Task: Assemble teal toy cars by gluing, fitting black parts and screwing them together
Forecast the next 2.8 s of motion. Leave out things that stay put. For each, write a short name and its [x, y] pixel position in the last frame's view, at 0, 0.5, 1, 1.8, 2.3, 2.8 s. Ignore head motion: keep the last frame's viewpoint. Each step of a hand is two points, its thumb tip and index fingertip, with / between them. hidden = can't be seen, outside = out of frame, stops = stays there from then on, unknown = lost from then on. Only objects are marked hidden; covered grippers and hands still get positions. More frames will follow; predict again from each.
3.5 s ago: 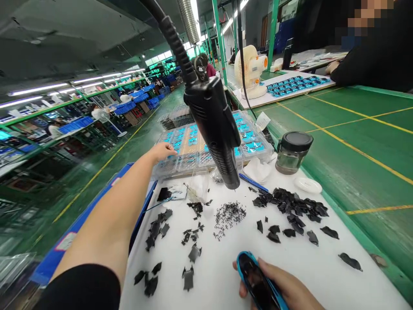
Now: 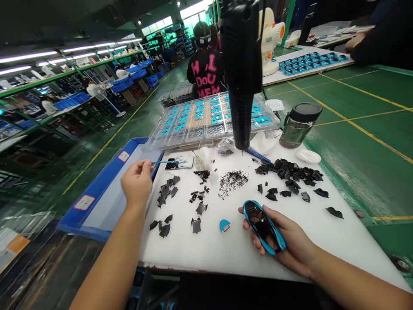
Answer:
thin blue glue brush: [165, 163] [185, 172] [222, 190] [231, 196] [226, 195] [222, 195]
right hand: [258, 205]/[247, 216] [256, 206]/[244, 225] [256, 205]/[246, 219] [255, 205]/[243, 224] [256, 204]/[243, 224] [255, 203]/[251, 217]

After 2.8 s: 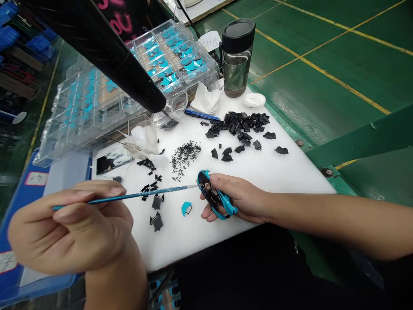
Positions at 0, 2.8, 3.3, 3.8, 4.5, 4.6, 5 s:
thin blue glue brush: [128, 196] hidden hidden outside [95, 175] [88, 172] [94, 173]
right hand: [206, 174]/[206, 190] [206, 176]/[202, 188] [213, 171]/[198, 192] [212, 173]/[200, 185] stops

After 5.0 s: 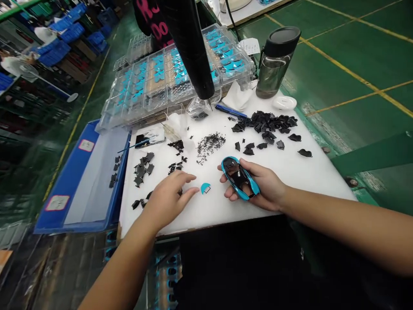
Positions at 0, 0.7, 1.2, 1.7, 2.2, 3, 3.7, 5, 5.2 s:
small teal hood panel: [205, 188] [221, 158] [224, 164] [226, 164] [228, 165] [227, 165] [226, 166] [228, 165] [229, 164]
left hand: [196, 190]/[196, 181] [217, 156]/[221, 157] [219, 163]/[222, 160] [220, 164]/[224, 162] [222, 165]/[226, 163] [221, 164]/[226, 162] [221, 167]/[225, 165] [223, 165]/[226, 162] [224, 165]/[226, 162]

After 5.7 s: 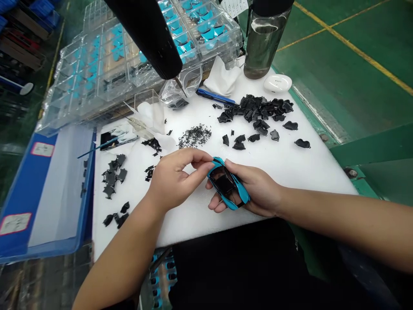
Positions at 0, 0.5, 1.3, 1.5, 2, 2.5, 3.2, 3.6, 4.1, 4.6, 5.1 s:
teal and black toy car body: [227, 183] [228, 184] [226, 186] [226, 187] [225, 188] [226, 188] [223, 191] [222, 191] [232, 189] [229, 190] [229, 191]
small teal hood panel: [215, 164] [213, 164] [210, 166] [209, 167] [210, 167] [209, 167] [209, 171] stops
left hand: [211, 165]/[212, 162] [214, 165]/[211, 164] [212, 165]/[211, 165] [213, 165]/[211, 166] [213, 166]/[210, 165] [214, 166]/[214, 171] [211, 170]/[215, 174] stops
right hand: [222, 160]/[209, 177] [222, 161]/[207, 177] [220, 161]/[205, 181] [220, 161]/[206, 180] [219, 160]/[205, 183] [218, 162]/[206, 183] [218, 165]/[208, 192] [217, 166]/[206, 188] [226, 163]/[202, 183] [222, 163]/[205, 190] [221, 163]/[205, 186]

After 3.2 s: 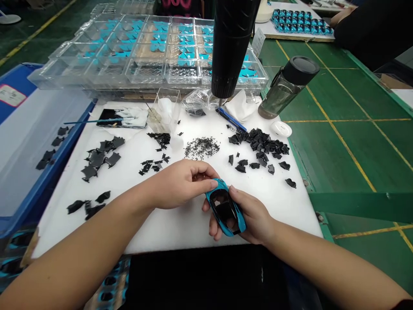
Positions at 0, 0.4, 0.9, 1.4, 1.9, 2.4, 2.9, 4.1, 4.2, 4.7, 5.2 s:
left hand: [220, 184]/[221, 189] [222, 184]/[219, 188] [220, 175]/[219, 190] [224, 185]/[216, 189] [223, 184]/[217, 189] [223, 189]/[216, 191] [223, 188]/[216, 191] [101, 70]/[142, 97] [51, 85]/[94, 98] [138, 174]/[135, 171] [141, 186]/[137, 186]
right hand: [228, 182]/[208, 204] [226, 183]/[209, 200] [227, 181]/[204, 194] [225, 180]/[206, 201] [224, 180]/[205, 197] [224, 181]/[204, 198] [223, 182]/[203, 196] [227, 179]/[206, 184] [227, 179]/[207, 183] [227, 180]/[207, 186] [226, 180]/[210, 191]

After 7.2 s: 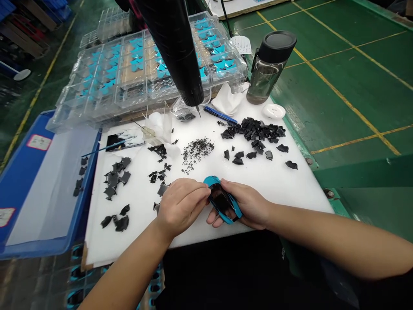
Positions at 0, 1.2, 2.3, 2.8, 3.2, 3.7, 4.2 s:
teal and black toy car body: [223, 200] [226, 210] [215, 202] [214, 202] [218, 203] [214, 197] [221, 188]
small teal hood panel: [212, 182] [209, 196] [200, 193] [201, 193] [203, 192] [203, 190] [209, 180]
left hand: [204, 195]/[212, 192] [204, 210]/[209, 175] [202, 209]/[199, 175] [202, 208]/[199, 175] [207, 204]/[202, 176] [208, 195]/[201, 171] [170, 119]/[150, 95]
right hand: [218, 178]/[203, 190] [217, 184]/[205, 212] [213, 219]/[205, 199] [211, 215]/[202, 198] [213, 214]/[208, 197] [214, 210]/[212, 196] [217, 196]/[215, 183]

